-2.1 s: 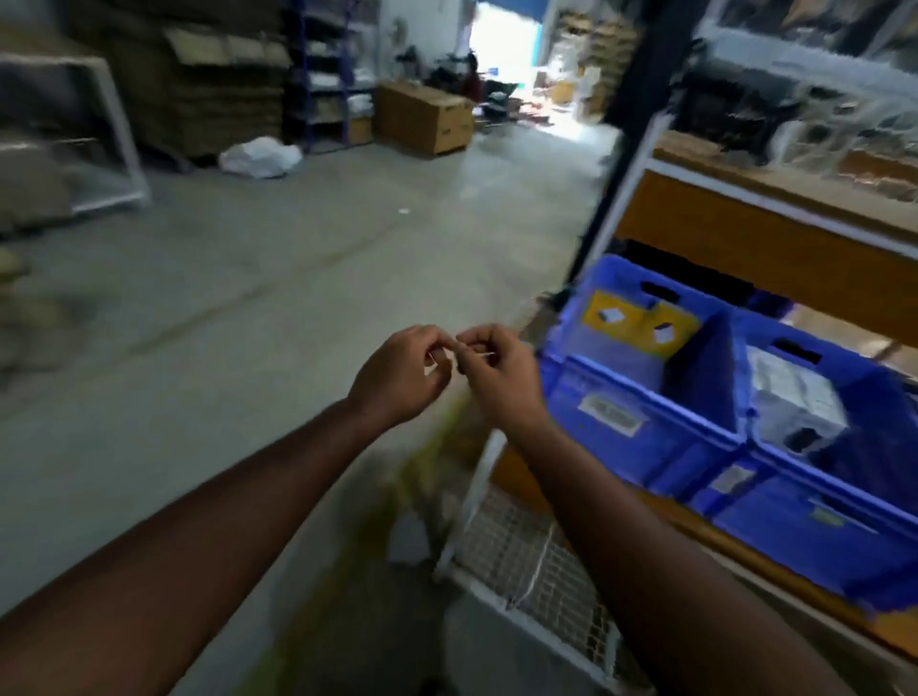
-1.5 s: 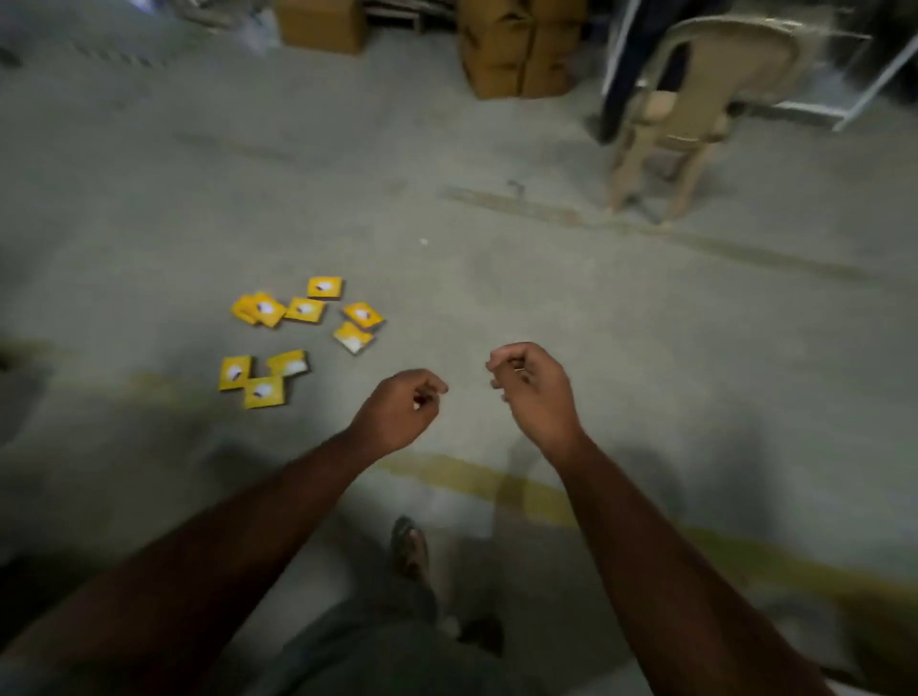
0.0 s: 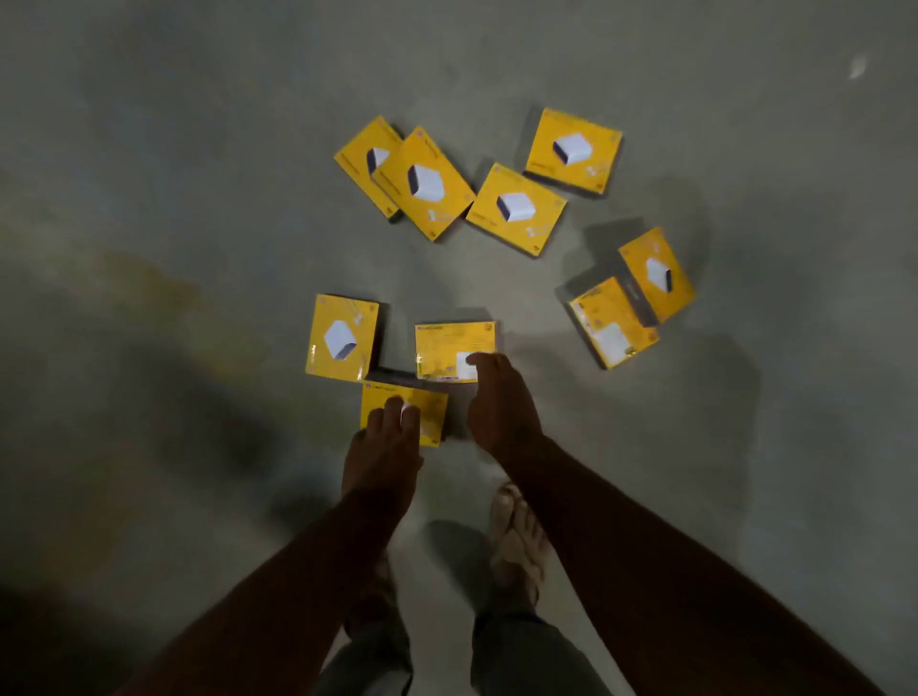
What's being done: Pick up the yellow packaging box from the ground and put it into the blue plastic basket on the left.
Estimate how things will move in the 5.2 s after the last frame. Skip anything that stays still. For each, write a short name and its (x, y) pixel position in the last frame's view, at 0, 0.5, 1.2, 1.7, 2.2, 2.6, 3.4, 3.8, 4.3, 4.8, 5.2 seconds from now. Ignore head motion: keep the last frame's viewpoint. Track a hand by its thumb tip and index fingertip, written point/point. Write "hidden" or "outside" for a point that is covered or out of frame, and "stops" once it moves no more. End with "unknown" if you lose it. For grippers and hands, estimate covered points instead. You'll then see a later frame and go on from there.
left hand: (418, 474)/(409, 420) (410, 454)/(397, 415) unknown
right hand: (481, 404)/(475, 363) (445, 405)/(502, 357) unknown

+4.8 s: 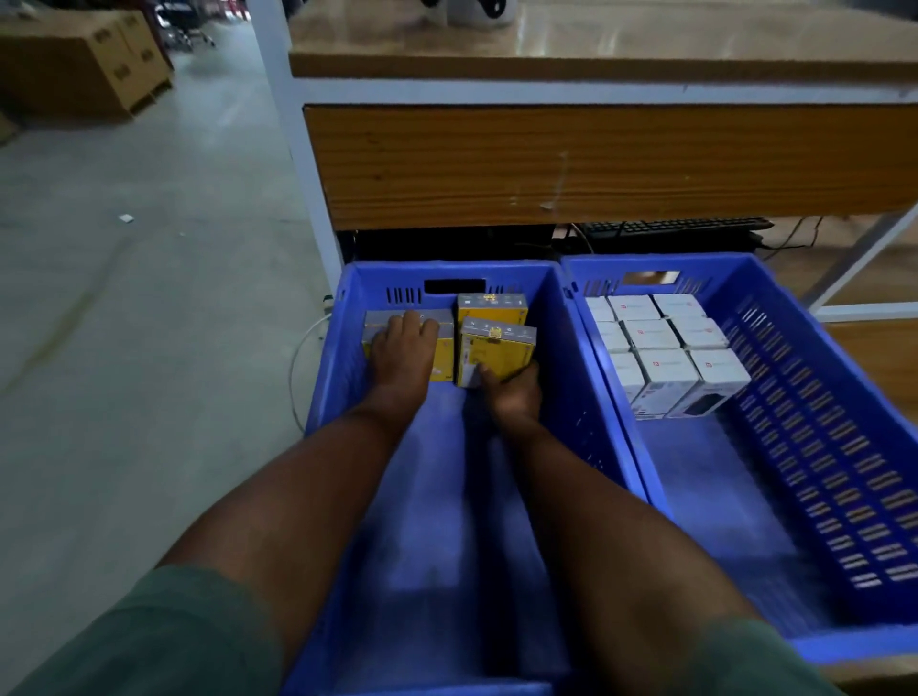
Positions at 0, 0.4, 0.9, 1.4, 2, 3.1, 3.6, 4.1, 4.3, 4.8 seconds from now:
yellow packaging box: (495, 354) (493, 342) (490, 342) (493, 339) (492, 329) stops
left hand: (415, 356)/(421, 339) (440, 370)/(424, 338) (433, 344)/(434, 313) (430, 368)/(431, 318) (454, 386)/(428, 356) unknown
right hand: (482, 366)/(515, 361) (466, 356)/(508, 356) (453, 354)/(515, 348) (453, 356)/(527, 353) (450, 395)/(454, 379) unknown

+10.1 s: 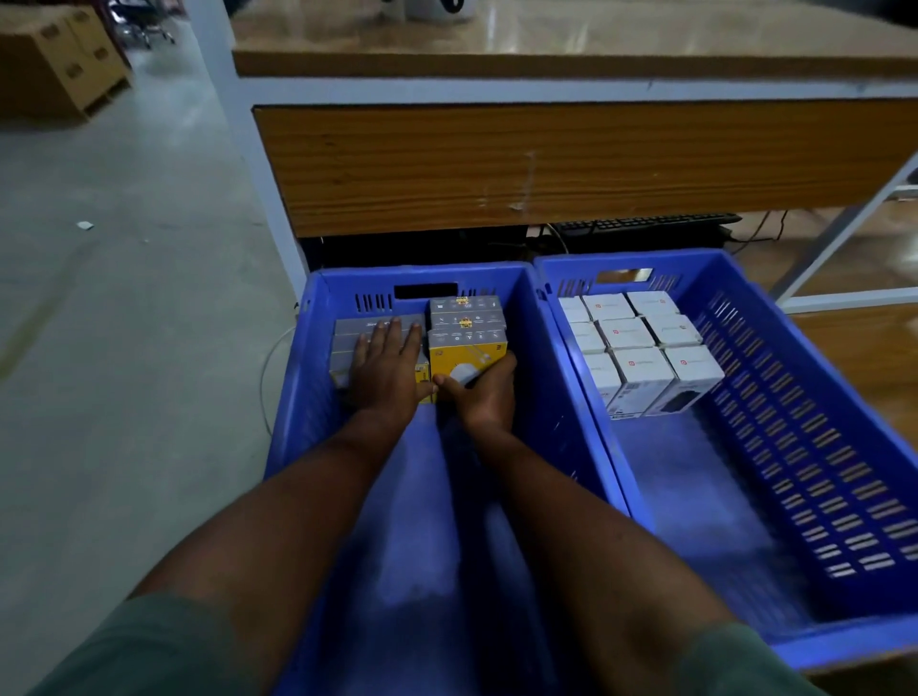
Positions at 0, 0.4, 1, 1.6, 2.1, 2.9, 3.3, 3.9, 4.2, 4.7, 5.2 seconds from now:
left hand: (437, 384)/(412, 323) (441, 388)/(421, 322) (437, 383)/(419, 314) (407, 378)/(410, 316) (407, 402)/(401, 358) unknown
right hand: (438, 378)/(489, 353) (445, 380)/(492, 349) (443, 366)/(478, 336) (452, 386)/(476, 365) (427, 397)/(437, 403) unknown

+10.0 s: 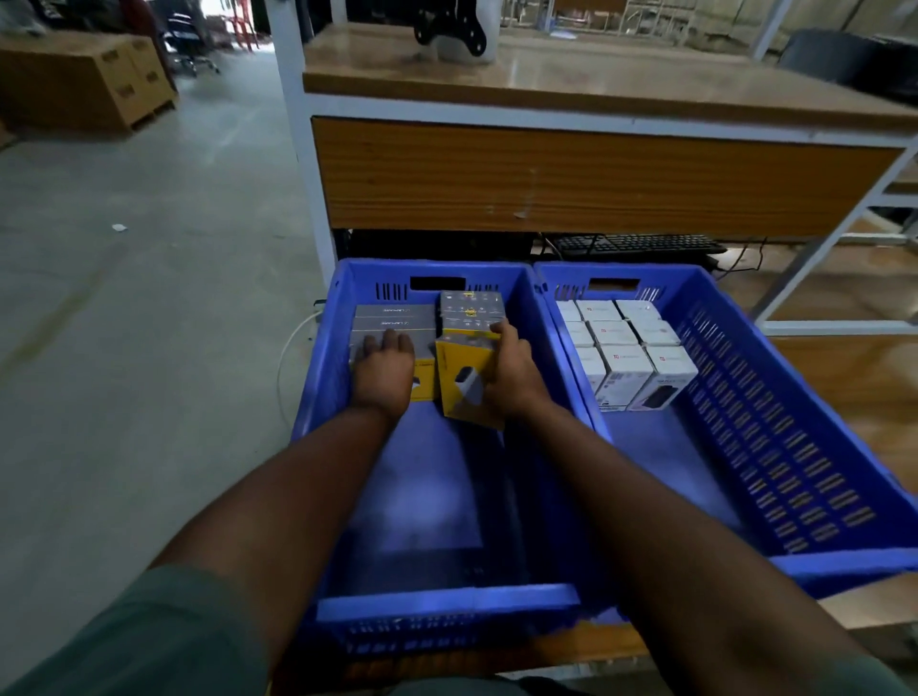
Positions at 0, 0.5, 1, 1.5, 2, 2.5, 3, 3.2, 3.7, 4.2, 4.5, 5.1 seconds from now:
yellow packaging box: (399, 372) (398, 365) (399, 359) (401, 358) (400, 358) (405, 362) (419, 459) (433, 557) hidden hidden hidden hidden
yellow packaging box: (470, 379) (469, 364) (469, 358) (469, 356) (469, 356) (470, 349) (493, 371) (493, 371) hidden hidden hidden hidden
left hand: (406, 381)/(394, 346) (436, 401)/(404, 333) (440, 389)/(424, 327) (445, 390)/(427, 323) (440, 385)/(430, 319) (422, 383)/(418, 317) (372, 443)/(368, 413) outside/(128, 688) unknown
right hand: (483, 387)/(493, 337) (483, 378)/(494, 348) (485, 375)/(500, 319) (477, 383)/(485, 317) (475, 368)/(484, 314) (466, 362)/(488, 306) (406, 404)/(404, 363) outside unknown

